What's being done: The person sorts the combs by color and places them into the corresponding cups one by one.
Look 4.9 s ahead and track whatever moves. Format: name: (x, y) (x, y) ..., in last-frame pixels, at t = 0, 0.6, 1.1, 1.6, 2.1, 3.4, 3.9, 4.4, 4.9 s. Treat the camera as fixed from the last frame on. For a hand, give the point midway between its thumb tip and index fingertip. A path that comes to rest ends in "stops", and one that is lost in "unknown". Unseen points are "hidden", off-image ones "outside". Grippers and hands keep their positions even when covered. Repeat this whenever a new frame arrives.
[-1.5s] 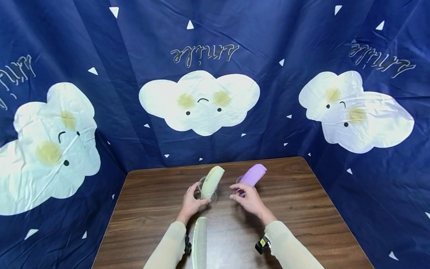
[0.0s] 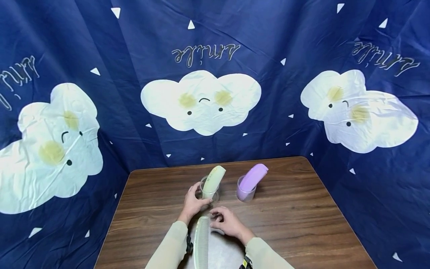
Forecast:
pale green comb: (202, 244) (202, 244) (202, 244) (202, 244) (202, 244) (202, 246) (202, 245) (204, 241) (208, 236)
right hand: (205, 220) (202, 223) (200, 221) (197, 221) (195, 225) (200, 231) (203, 227) (206, 222) (211, 217)

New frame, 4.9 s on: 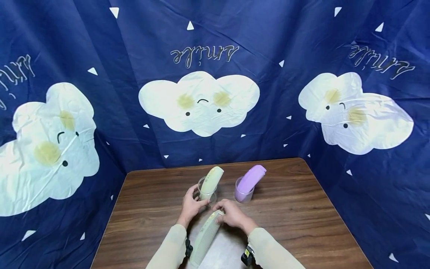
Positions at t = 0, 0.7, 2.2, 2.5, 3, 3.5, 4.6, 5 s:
pale green comb: (206, 238) (213, 230) (221, 215) (219, 211) (217, 203) (217, 195) (217, 179) (216, 178)
right hand: (209, 218) (216, 212) (221, 198) (221, 195) (221, 188) (223, 181) (224, 168) (221, 165)

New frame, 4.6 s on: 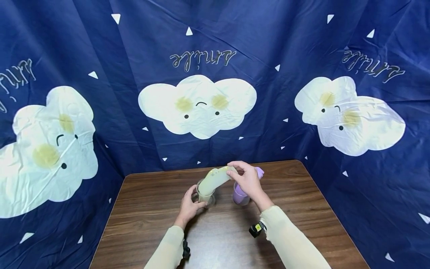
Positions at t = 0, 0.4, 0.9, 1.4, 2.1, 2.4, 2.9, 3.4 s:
pale green comb: (215, 180) (214, 180) (211, 182) (209, 184) stops
right hand: (223, 169) (220, 167) (216, 169) (211, 170) (208, 172) (207, 172) (206, 172) (210, 170)

